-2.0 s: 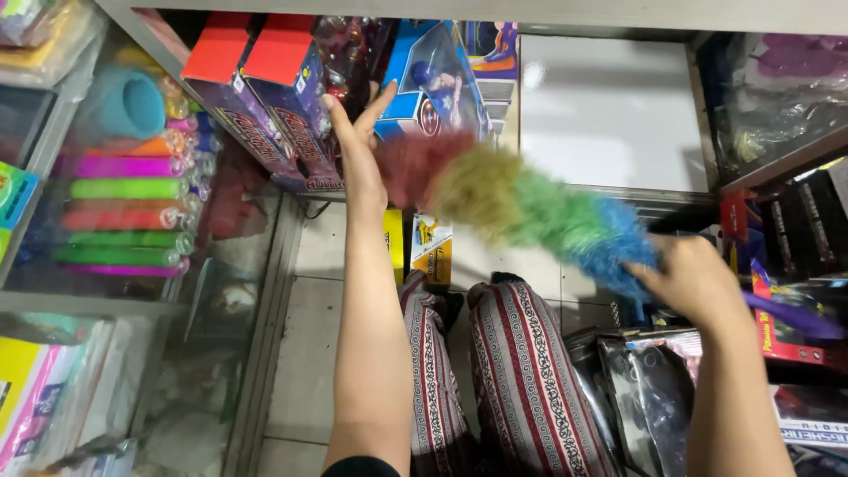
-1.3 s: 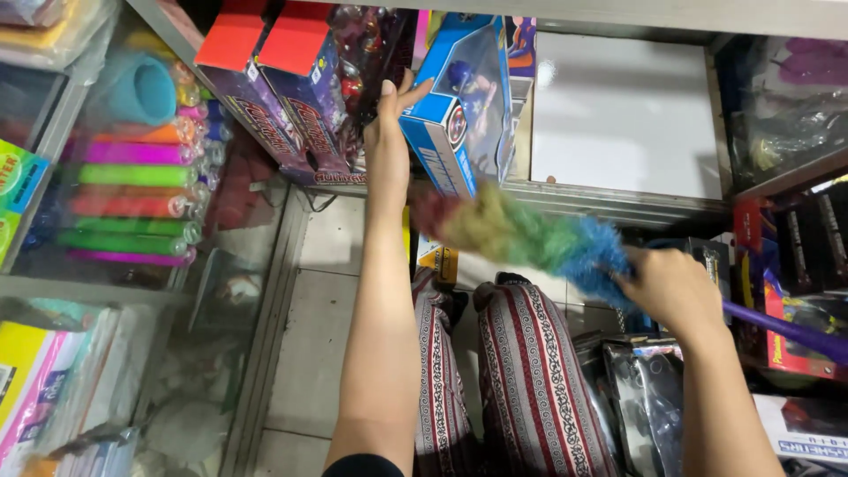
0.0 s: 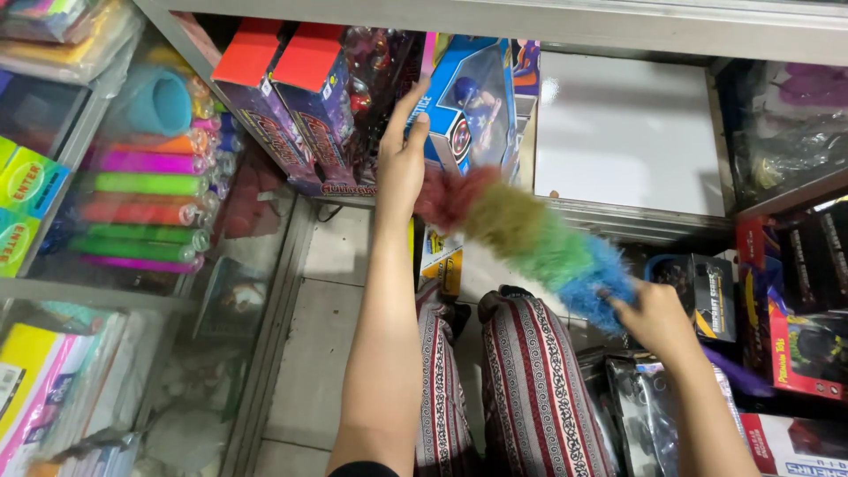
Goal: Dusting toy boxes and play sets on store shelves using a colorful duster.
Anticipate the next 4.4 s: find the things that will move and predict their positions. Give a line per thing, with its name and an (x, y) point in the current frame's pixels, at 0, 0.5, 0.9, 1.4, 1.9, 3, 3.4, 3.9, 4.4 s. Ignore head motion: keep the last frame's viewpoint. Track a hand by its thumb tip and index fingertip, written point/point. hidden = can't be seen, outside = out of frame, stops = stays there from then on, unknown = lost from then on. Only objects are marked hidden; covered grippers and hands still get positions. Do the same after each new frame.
rainbow feather duster: (556, 254) (576, 279) (618, 253) (678, 210) (639, 235) (621, 245) (608, 258) (607, 249) (557, 253)
blue Captain America figure box: (466, 113) (470, 129) (466, 102) (491, 137) (517, 146) (505, 171) (514, 170) (499, 180) (469, 180)
left hand: (423, 112)/(430, 88) (423, 118)/(417, 96) (488, 137)/(432, 105) (488, 180)/(430, 84) (487, 201)/(455, 96) (494, 200)/(454, 140) (486, 205)/(456, 140) (464, 209)/(447, 139) (463, 220)/(437, 113)
right hand: (606, 296)/(612, 279) (620, 303)/(641, 304) (682, 304)/(683, 313) (726, 309)/(726, 306) (702, 317)/(713, 315) (639, 315)/(634, 334) (608, 319)/(610, 325) (607, 321)/(600, 336) (579, 322)/(586, 354)

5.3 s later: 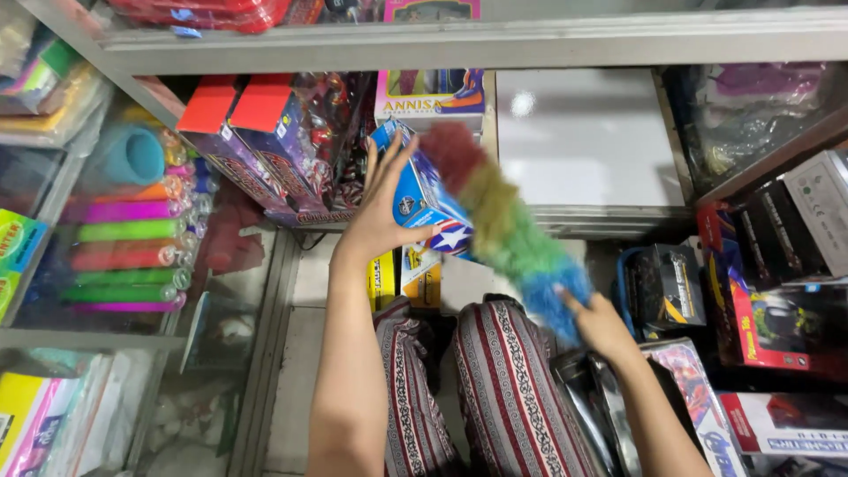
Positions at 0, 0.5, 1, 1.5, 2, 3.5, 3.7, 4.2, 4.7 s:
rainbow feather duster: (519, 245) (534, 251) (530, 278) (547, 266) (510, 252) (526, 264) (527, 259) (515, 263) (539, 267)
blue Captain America figure box: (424, 196) (439, 204) (421, 193) (443, 203) (416, 195) (431, 200) (431, 199) (410, 190) (443, 201)
left hand: (435, 239)/(423, 148) (435, 240)/(413, 142) (437, 239)/(418, 140) (437, 242)/(419, 146) (438, 240)/(416, 143) (438, 240)/(428, 153) (438, 238)/(406, 138) (439, 239)/(406, 139) (444, 244)/(428, 148)
right hand: (558, 291)/(565, 312) (567, 303)/(581, 330) (585, 326)/(586, 326) (576, 308)/(591, 332) (548, 298)/(558, 311) (565, 325)/(569, 340) (570, 322)/(576, 325) (561, 320)/(562, 317) (562, 317)/(581, 336)

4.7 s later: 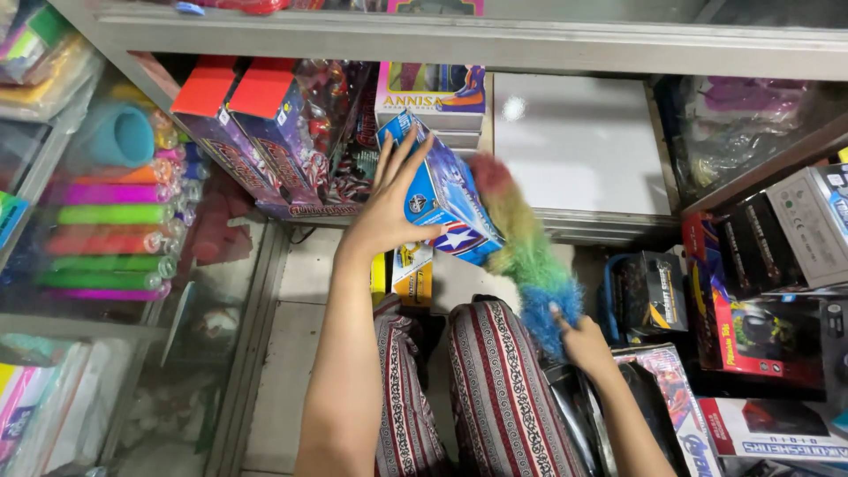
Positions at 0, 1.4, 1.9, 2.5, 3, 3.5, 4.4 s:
rainbow feather duster: (533, 262) (524, 256) (634, 274) (641, 232) stops
blue Captain America figure box: (444, 192) (509, 180) (494, 177) (460, 141) (552, 137) outside outside
left hand: (443, 236)/(431, 137) (449, 235)/(448, 148) (456, 234)/(451, 150) (502, 196)/(443, 119) (485, 165)/(434, 119) (472, 154)/(431, 110) (475, 172)/(455, 129)
right hand: (553, 313)/(570, 331) (549, 305)/(561, 332) (640, 329)/(659, 348) (500, 267)/(553, 204) (579, 214)/(609, 174) (619, 72)/(631, 46) (572, 21)/outside

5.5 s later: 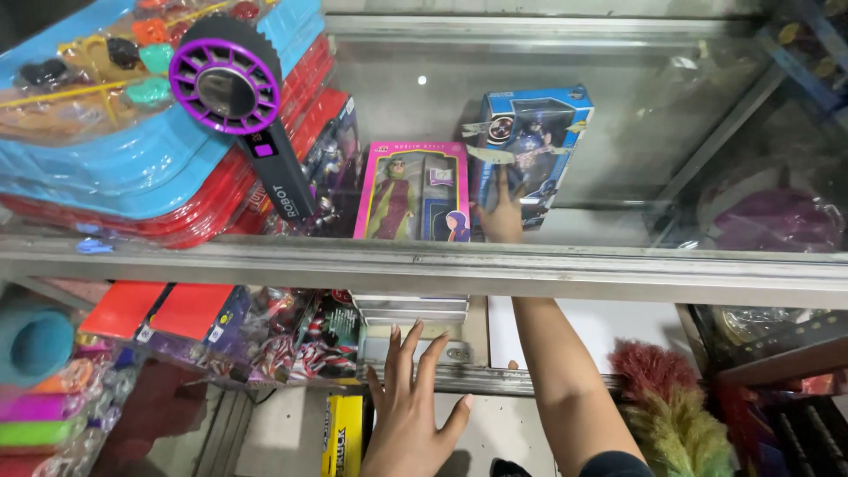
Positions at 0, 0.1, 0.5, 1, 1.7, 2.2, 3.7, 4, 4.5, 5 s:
blue Captain America figure box: (530, 156) (530, 155) (527, 153) (526, 155) (527, 167) (656, 352) stops
left hand: (468, 401)/(442, 333) (467, 401)/(441, 335) (467, 405)/(442, 337) (466, 401)/(442, 335) (395, 356)/(370, 312) (352, 373)/(328, 336) (560, 441)/(544, 387) (553, 428)/(549, 387) (577, 431)/(577, 388) outside
right hand: (471, 206)/(508, 161) (479, 204)/(507, 165) (481, 208)/(507, 166) (503, 221)/(511, 182) (510, 240)/(512, 229) (454, 378)/(453, 385) (573, 449)/(570, 432) (577, 457)/(576, 437) outside outside

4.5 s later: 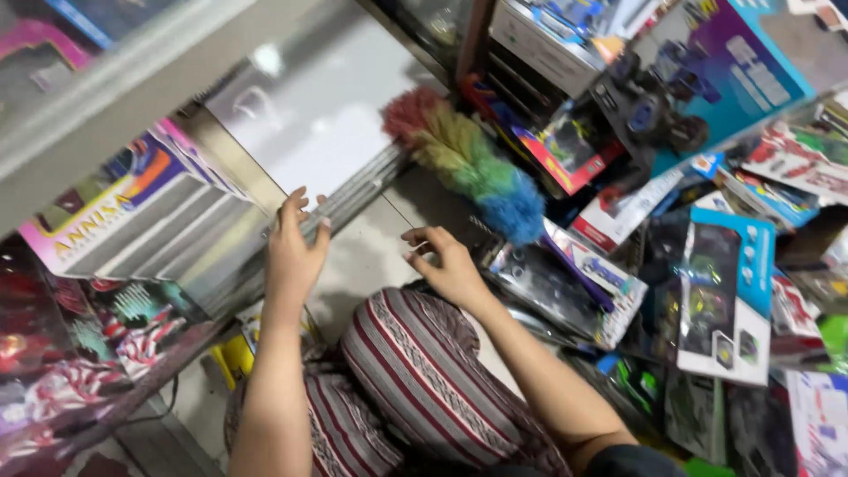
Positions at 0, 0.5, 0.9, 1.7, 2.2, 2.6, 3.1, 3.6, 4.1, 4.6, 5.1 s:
rainbow feather duster: (473, 170) (473, 170) (473, 170) (473, 170) (473, 170) (473, 170) (473, 170) (473, 170) (473, 170) (473, 170) (454, 177)
teal and white toy car box: (718, 294) (718, 294) (718, 294) (726, 317) (731, 320) (739, 331) (755, 319) (655, 293) (450, 261) (330, 221) (321, 188)
left hand: (326, 222)/(300, 192) (419, 233)/(404, 193) (511, 256)/(503, 205) (514, 311)/(525, 273) (540, 322)/(554, 283) (516, 316)/(523, 274) (506, 315)/(514, 273) (502, 310)/(506, 260) (365, 303)/(333, 215) (301, 292)/(284, 204) (290, 237)/(263, 192)
right hand: (409, 256)/(408, 238) (539, 301)/(550, 286) (561, 329)/(572, 311) (658, 348)/(756, 320) (681, 335)/(755, 327) (693, 346)/(772, 344) (690, 357)/(778, 352) (630, 351)/(695, 324) (493, 307)/(497, 246) (394, 247)/(350, 195) (377, 209)/(335, 159)

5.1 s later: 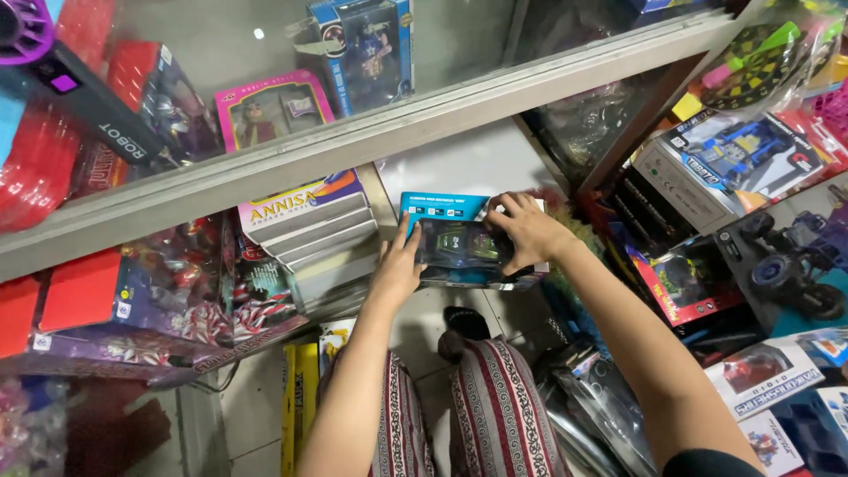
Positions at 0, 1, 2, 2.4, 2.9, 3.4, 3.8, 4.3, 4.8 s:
rainbow feather duster: (573, 269) (552, 266) (540, 288) (559, 286) (488, 282) (510, 281) (492, 296) (496, 275) (598, 274)
teal and white toy car box: (470, 238) (462, 239) (479, 246) (478, 249) (492, 242) (481, 248) (482, 245) (485, 242) (478, 241)
left hand: (422, 268)/(419, 225) (438, 273)/(407, 213) (444, 282)/(405, 212) (441, 286)/(403, 210) (441, 266)/(405, 211) (439, 282)/(396, 208) (435, 267)/(400, 205) (439, 275)/(389, 203) (440, 278)/(402, 209)
right hand: (509, 273)/(491, 220) (601, 325)/(611, 299) (573, 371)/(570, 330) (575, 362)/(582, 325) (538, 352)/(524, 307) (549, 346)/(553, 319) (555, 361)/(537, 320) (551, 340)/(549, 307) (600, 355)/(602, 341)

